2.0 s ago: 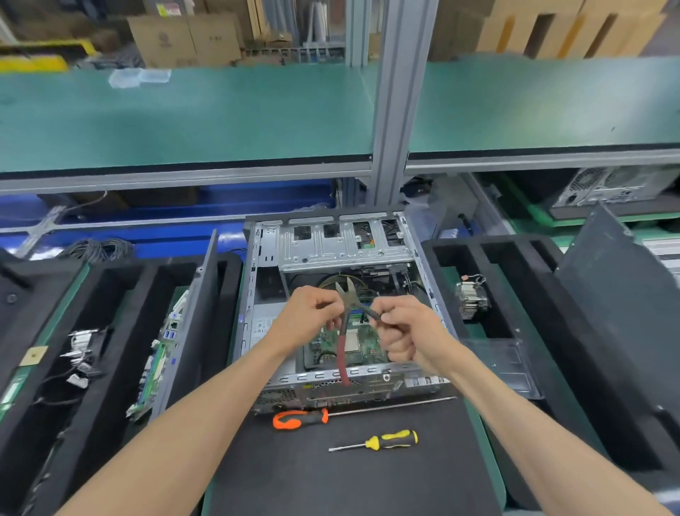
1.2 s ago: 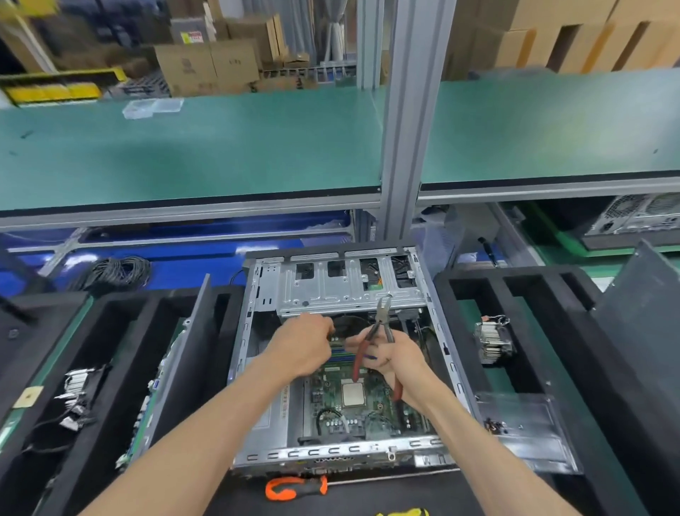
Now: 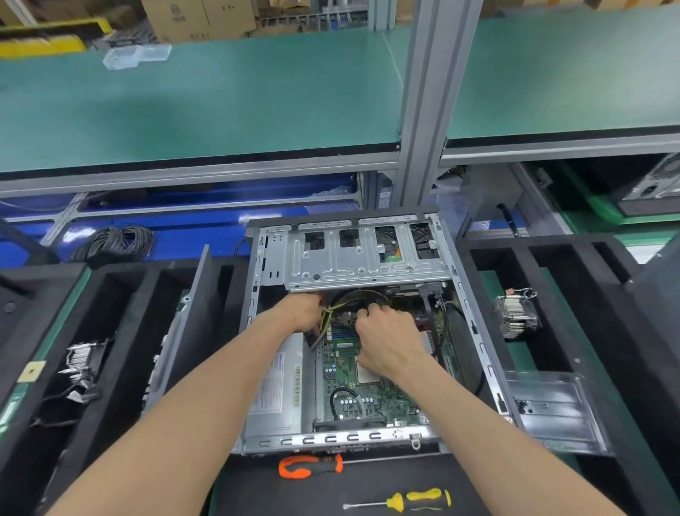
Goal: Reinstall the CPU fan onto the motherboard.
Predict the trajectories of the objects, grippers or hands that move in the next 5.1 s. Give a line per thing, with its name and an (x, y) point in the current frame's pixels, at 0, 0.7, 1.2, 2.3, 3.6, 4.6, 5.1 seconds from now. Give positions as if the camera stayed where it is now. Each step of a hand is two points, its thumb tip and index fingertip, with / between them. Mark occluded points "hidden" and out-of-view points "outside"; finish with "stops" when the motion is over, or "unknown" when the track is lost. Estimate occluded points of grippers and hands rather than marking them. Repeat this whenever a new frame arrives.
white cable tie: hidden hidden hidden (334, 313) (334, 313) (356, 297) (368, 288)
yellow and black power cable bundle: (336, 305) (335, 307) (335, 309) (335, 311) (335, 311) (334, 308) (366, 318)
left hand: (319, 307)/(317, 314) (318, 313)/(319, 321) (315, 317)/(316, 325) (328, 309)/(320, 318) (328, 306)/(325, 315) (310, 311)/(306, 319) (364, 285)/(374, 291)
right hand: (370, 338)/(367, 321) (367, 346)/(365, 328) (368, 331)/(363, 323) (364, 352)/(370, 332) (377, 342)/(374, 322) (375, 345)/(375, 316) (376, 347)/(382, 322)

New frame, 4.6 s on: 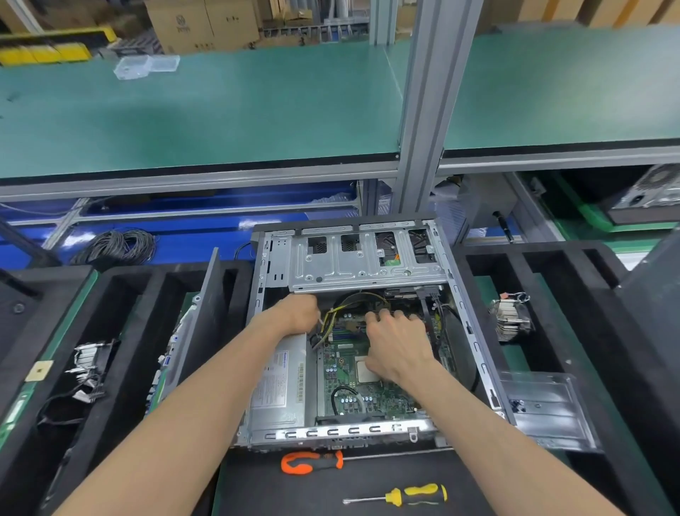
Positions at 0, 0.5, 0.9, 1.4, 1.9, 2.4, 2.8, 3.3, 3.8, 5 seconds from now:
red-handled cutting pliers: (359, 323) hidden hidden hidden (382, 334) (371, 397) (322, 501) (310, 504) (335, 480) (335, 480)
white cable tie: (357, 299) (368, 291) (515, 284) (527, 351) stops
black data cable with white label: (433, 328) (433, 328) (433, 328) (433, 328) (433, 328) (433, 328) (433, 328) (433, 328) (433, 328) (420, 308)
yellow and black power cable bundle: (336, 309) (368, 316) (368, 316) (368, 316) (368, 316) (343, 324) (340, 328) (341, 324) (347, 313) (337, 311)
left hand: (312, 312)/(308, 320) (365, 287)/(374, 292) (532, 279)/(540, 277) (471, 239)/(477, 249) (354, 310)/(359, 315) (330, 316)/(326, 328) (328, 320)/(324, 334) (328, 321)/(325, 336) (332, 321)/(328, 336) (426, 287)/(429, 304)
right hand: (375, 345)/(375, 317) (376, 346)/(382, 322) (401, 346)/(402, 326) (408, 350)/(409, 320) (400, 357)/(398, 324) (374, 432)/(361, 372) outside/(313, 481) outside/(299, 477) (332, 414)/(345, 413) (423, 316)/(427, 305)

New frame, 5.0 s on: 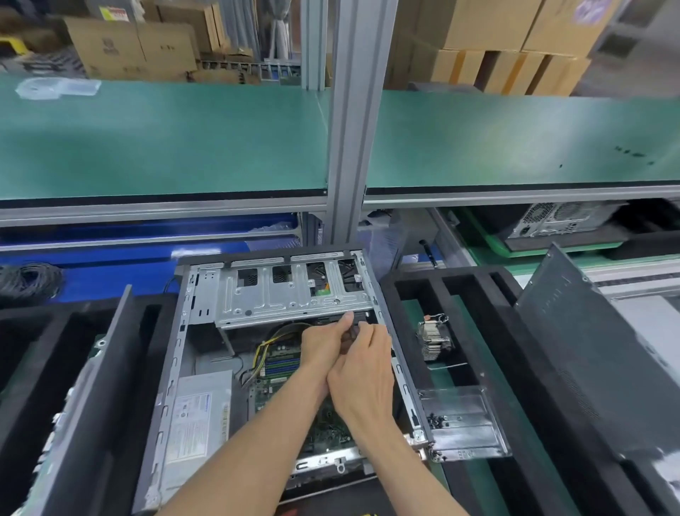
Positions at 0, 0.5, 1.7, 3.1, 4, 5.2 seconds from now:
black data cable with white label: (350, 335) (352, 338) (357, 361) (341, 401) (345, 396) (327, 425)
left hand: (352, 315)/(355, 332) (356, 321)/(357, 335) (365, 320)/(366, 325) (316, 378)/(327, 332) (347, 349)/(351, 343) (331, 384)/(346, 380)
right hand: (349, 344)/(352, 333) (353, 344)/(356, 331) (380, 344)/(387, 308) (371, 349)/(391, 301) (375, 347)/(389, 302) (371, 344)/(391, 300)

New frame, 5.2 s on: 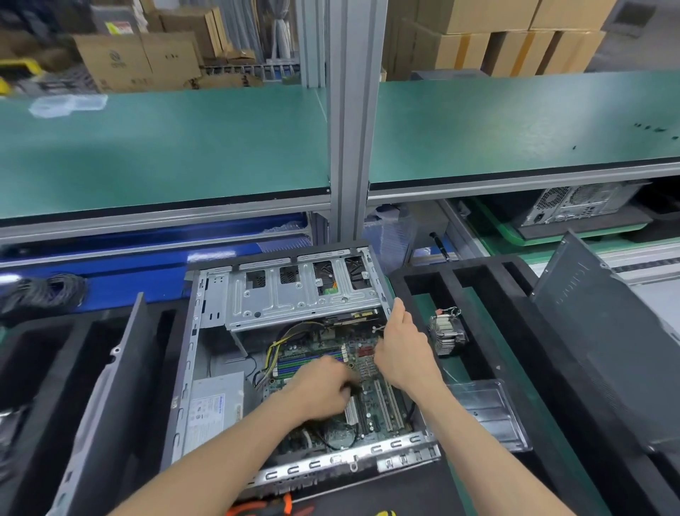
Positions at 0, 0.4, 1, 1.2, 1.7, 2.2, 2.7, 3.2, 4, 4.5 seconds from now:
black data cable with white label: (340, 423) (323, 405) (326, 404) (324, 404) (322, 405) (312, 410) (340, 414) (319, 379) (375, 192) (374, 287)
left hand: (342, 382)/(358, 378) (296, 357)/(295, 356) (301, 343)/(301, 343) (297, 343)/(300, 342) (293, 344)/(301, 349) (315, 349)/(311, 343) (356, 431)/(348, 409) (341, 326)/(357, 338) (386, 144)/(411, 149) (364, 239)/(382, 241)
right hand: (381, 341)/(400, 296) (382, 340)/(399, 298) (382, 340)/(399, 297) (381, 341)/(398, 298) (381, 341)/(398, 298) (380, 341)/(398, 298) (380, 341)/(397, 300) (379, 340)/(400, 296) (373, 346)/(373, 301) (368, 343)/(376, 307)

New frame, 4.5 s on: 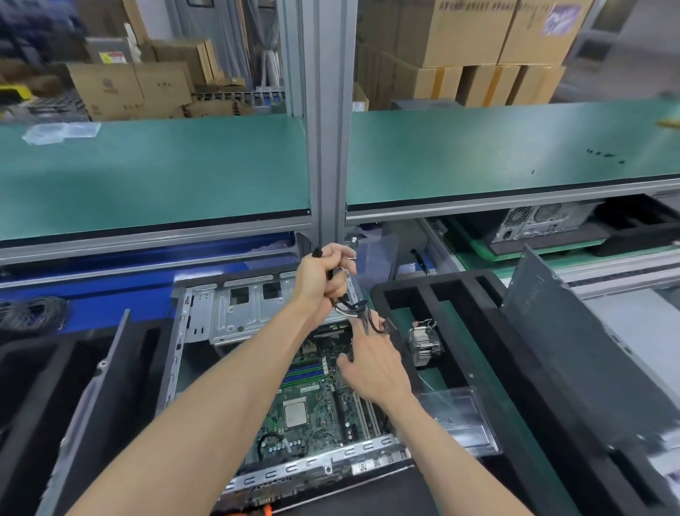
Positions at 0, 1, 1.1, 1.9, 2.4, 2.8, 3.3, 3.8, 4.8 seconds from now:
black data cable with white label: (348, 300) (443, 314) (445, 345) (455, 383) stops
yellow and black power cable bundle: (269, 351) (269, 351) (269, 351) (269, 351) (269, 351) (242, 374) (245, 379) (248, 376) (243, 371)
left hand: (338, 256)/(353, 258) (459, 319)/(468, 295) (439, 336)/(461, 288) (301, 306)/(311, 304) (284, 365)/(291, 339) (284, 353)/(285, 355) (281, 358)/(290, 346) (283, 358)/(287, 356) (276, 352)/(276, 357)
right hand: (344, 353)/(352, 320) (345, 348)/(358, 308) (346, 355)/(363, 305) (346, 351)/(357, 308) (343, 354)/(356, 308) (329, 382)/(317, 355) (336, 404)/(322, 351) (334, 409)/(323, 352) (336, 411)/(323, 353)

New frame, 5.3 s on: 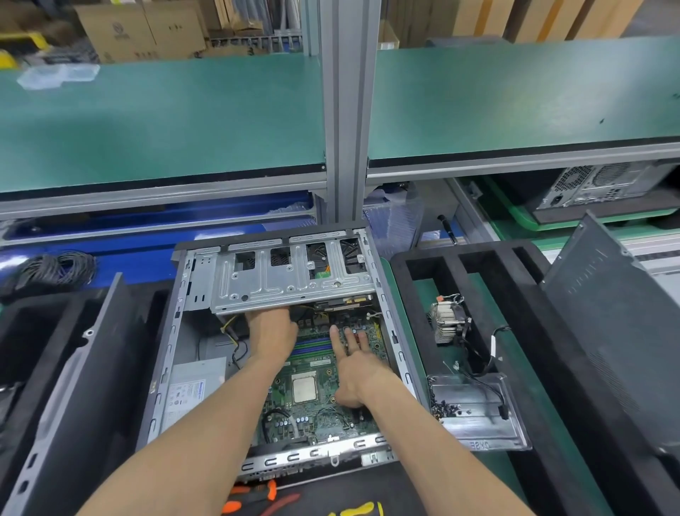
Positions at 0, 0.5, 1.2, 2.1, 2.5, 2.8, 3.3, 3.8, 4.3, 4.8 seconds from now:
yellow and black power cable bundle: (229, 328) (229, 330) (260, 333) (257, 338) (257, 337) (256, 338) (260, 353) (242, 355) stops
left hand: (283, 322)/(284, 325) (321, 318)/(298, 329) (319, 319)/(307, 324) (308, 329)/(306, 333) (308, 327)/(305, 332) (308, 328)/(303, 336) (290, 309)/(288, 307) (280, 316)/(259, 309) (253, 333)/(255, 334) (261, 325)/(253, 327)
right hand: (345, 388)/(335, 326) (344, 389)/(336, 327) (343, 390)/(336, 326) (337, 391)/(334, 325) (337, 390)/(335, 325) (339, 391)/(335, 326) (334, 388)/(337, 325) (329, 387)/(337, 325) (328, 359)/(313, 318) (317, 352)/(303, 328)

